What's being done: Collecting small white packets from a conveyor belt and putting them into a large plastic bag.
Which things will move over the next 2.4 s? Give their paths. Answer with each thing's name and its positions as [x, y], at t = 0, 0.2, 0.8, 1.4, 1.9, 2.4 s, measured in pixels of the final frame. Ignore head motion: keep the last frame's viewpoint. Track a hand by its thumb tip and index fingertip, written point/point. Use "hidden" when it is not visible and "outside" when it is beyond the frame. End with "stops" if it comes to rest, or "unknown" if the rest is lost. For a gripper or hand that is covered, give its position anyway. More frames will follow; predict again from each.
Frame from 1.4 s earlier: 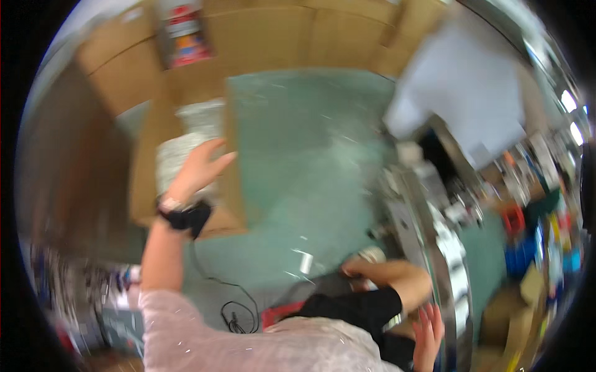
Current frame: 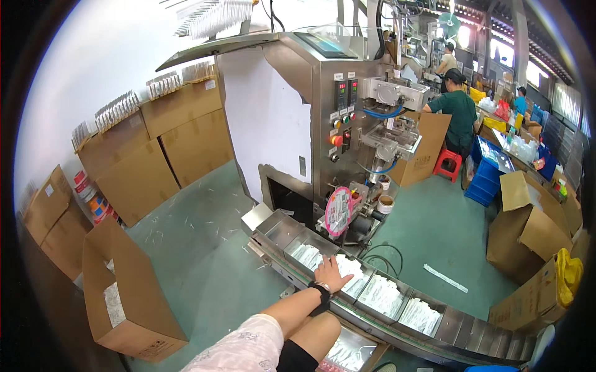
left hand: [351, 277]/[331, 256] [344, 268]/[329, 251] [357, 274]/[348, 249] [357, 273]/[339, 256] [354, 279]/[341, 258] [347, 263]/[346, 248]

